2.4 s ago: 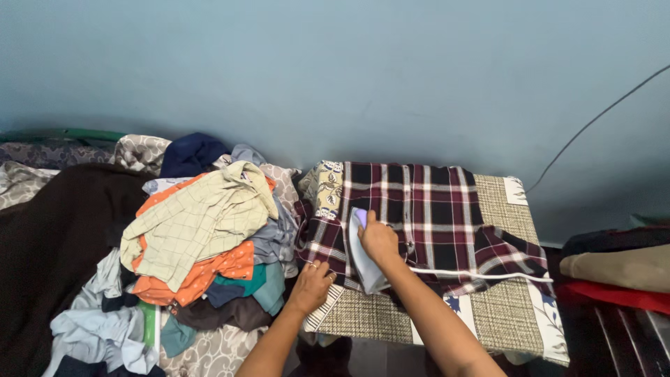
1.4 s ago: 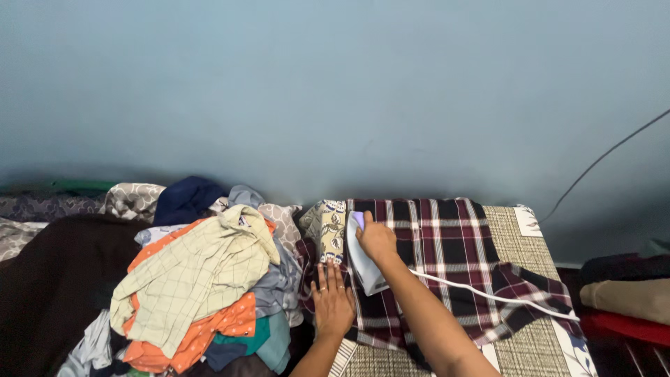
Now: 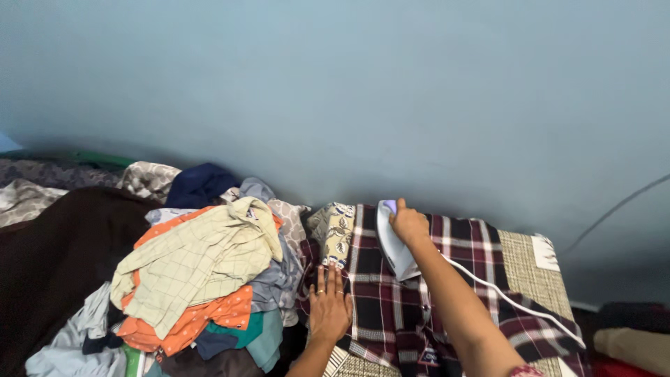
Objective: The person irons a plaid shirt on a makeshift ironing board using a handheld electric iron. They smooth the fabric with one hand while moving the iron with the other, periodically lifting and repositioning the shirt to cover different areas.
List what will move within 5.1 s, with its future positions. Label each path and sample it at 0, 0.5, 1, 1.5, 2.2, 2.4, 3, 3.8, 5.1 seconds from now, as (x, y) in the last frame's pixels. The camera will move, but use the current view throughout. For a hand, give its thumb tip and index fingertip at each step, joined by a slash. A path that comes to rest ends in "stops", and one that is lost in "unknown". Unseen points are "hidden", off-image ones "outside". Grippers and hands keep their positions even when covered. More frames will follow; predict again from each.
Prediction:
white and purple electric iron: (395, 239) (386, 255) (391, 242) (411, 244) (436, 283) (450, 296) (451, 253) (471, 291) (479, 254)
left hand: (348, 295)/(335, 268) (348, 295)/(335, 270) (346, 295)/(334, 269) (347, 291)/(335, 265) (344, 292)/(332, 266) (344, 291)/(333, 265) (347, 292)/(334, 266) (345, 282)/(330, 261) (433, 296)/(424, 268)
right hand: (391, 215)/(401, 206) (377, 234)/(385, 221) (384, 219)/(393, 208) (410, 216)/(419, 208) (434, 260)/(442, 247) (451, 273)/(461, 266) (450, 230)/(460, 222) (462, 266)/(475, 256) (469, 231)/(480, 224)

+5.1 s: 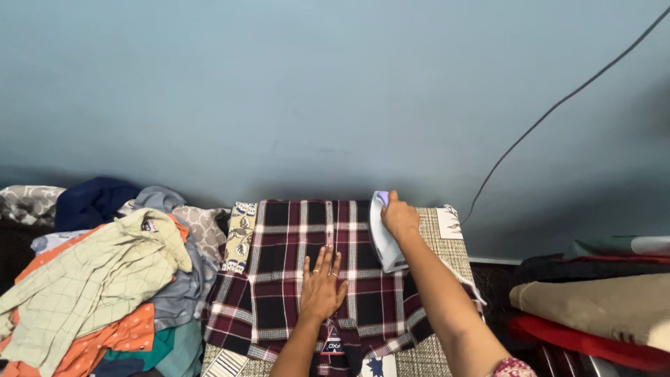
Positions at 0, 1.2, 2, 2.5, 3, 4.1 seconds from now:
white and purple electric iron: (385, 230) (459, 213) (454, 217) stops
maroon and black plaid shirt: (330, 270) (330, 270) (330, 270) (331, 279) (344, 293) (344, 309)
left hand: (348, 280)/(338, 253) (352, 278)/(342, 251) (335, 266)/(327, 247) (263, 277)/(254, 250) (263, 297)/(261, 278) (347, 344)/(340, 334)
right hand: (383, 206)/(393, 198) (472, 216)/(477, 205) (415, 264)/(424, 249) (409, 287)/(408, 254) (442, 327)/(427, 294) outside/(352, 341)

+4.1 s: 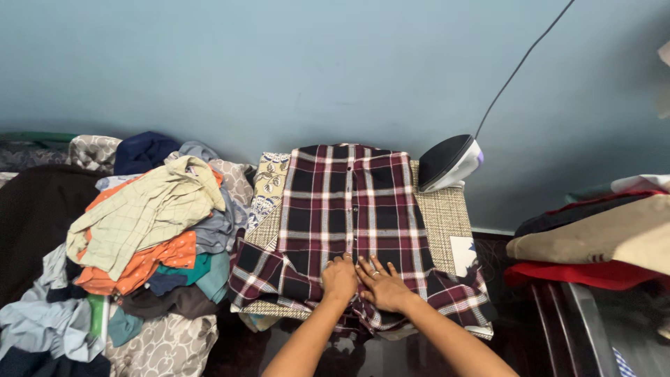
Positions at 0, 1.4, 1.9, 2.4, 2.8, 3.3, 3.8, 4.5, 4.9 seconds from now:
white and purple electric iron: (450, 163) (450, 163) (450, 163) (450, 163) (450, 163) (450, 163) (443, 176) (379, 248) (371, 214)
left hand: (353, 269)/(347, 261) (352, 245)/(342, 224) (350, 243)/(346, 220) (349, 252)/(352, 233) (351, 252)/(355, 233) (352, 250)/(353, 231) (358, 253)/(354, 230) (354, 249)/(348, 226) (355, 248)/(349, 226)
right hand: (361, 296)/(357, 267) (359, 240)/(354, 212) (350, 211)/(352, 189) (357, 229)/(359, 207) (398, 238)/(417, 218) (474, 177)/(489, 169) (451, 175)/(463, 167) (374, 233)/(386, 225) (368, 196)/(382, 191)

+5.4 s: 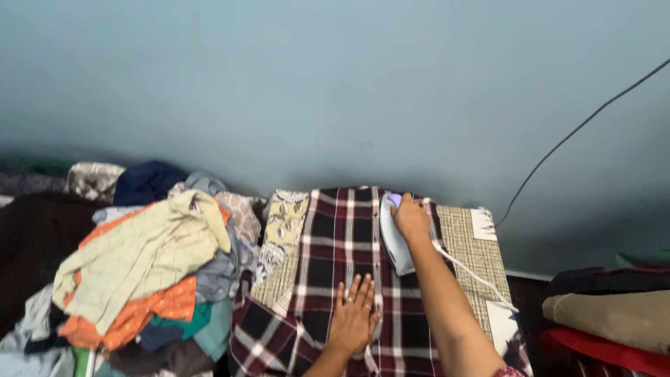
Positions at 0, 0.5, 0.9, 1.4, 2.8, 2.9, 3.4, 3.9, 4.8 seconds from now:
white and purple electric iron: (396, 232) (413, 301) (417, 257) (429, 301) (453, 275) (441, 258) (422, 295) (400, 242) (423, 328)
right hand: (391, 207)/(406, 202) (404, 272)/(420, 269) (413, 225)/(429, 221) (421, 276)/(435, 267) (445, 247)/(458, 244) (436, 230)/(450, 229) (412, 269)/(427, 264) (391, 213)/(406, 208) (413, 302)/(425, 298)

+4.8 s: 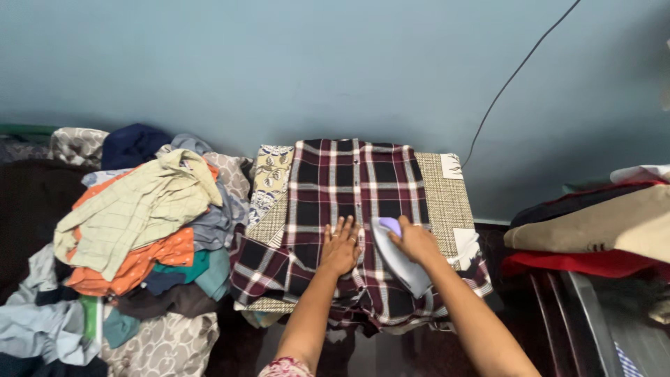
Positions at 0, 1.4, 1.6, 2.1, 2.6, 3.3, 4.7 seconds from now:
white and purple electric iron: (399, 254) (314, 219) (307, 208) (299, 177) (289, 208) (308, 192) (322, 183)
maroon and black plaid shirt: (357, 230) (358, 233) (357, 231) (351, 216) (351, 224) (353, 217) (353, 217)
left hand: (361, 247)/(357, 224) (288, 257)/(283, 241) (289, 255)/(284, 240) (285, 249)/(284, 238) (276, 239)/(280, 238) (291, 201)/(285, 181) (306, 202)/(296, 184)
right hand: (390, 233)/(401, 230) (301, 201)/(314, 192) (296, 186)/(312, 182) (289, 153)/(305, 149) (276, 192)/(290, 182) (301, 168)/(318, 166) (317, 159)/(332, 157)

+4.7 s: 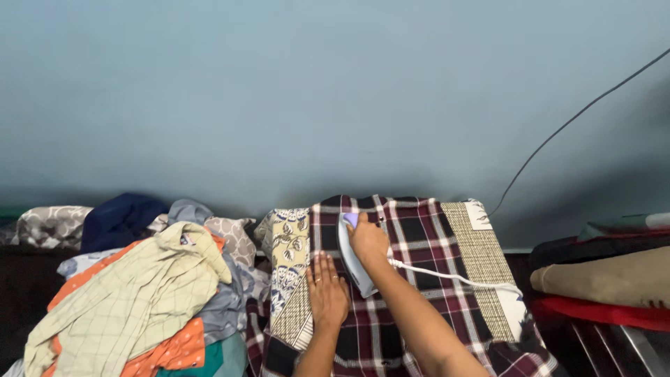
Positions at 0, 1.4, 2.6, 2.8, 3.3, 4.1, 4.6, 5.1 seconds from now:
white and purple electric iron: (356, 252) (388, 248) (416, 258) (409, 243) (442, 293) (469, 287) (466, 264) (476, 301)
left hand: (341, 277)/(326, 256) (349, 276)/(329, 254) (399, 286)/(387, 264) (397, 285)/(386, 263) (397, 286)/(386, 261) (395, 285)/(384, 262) (397, 285)/(385, 261) (398, 281)/(387, 258)
right hand: (348, 226)/(363, 222) (376, 225)/(389, 217) (404, 233)/(417, 228) (398, 219)/(410, 211) (431, 269)/(444, 262) (458, 262)/(471, 256) (458, 238)/(471, 233) (475, 291)/(474, 274)

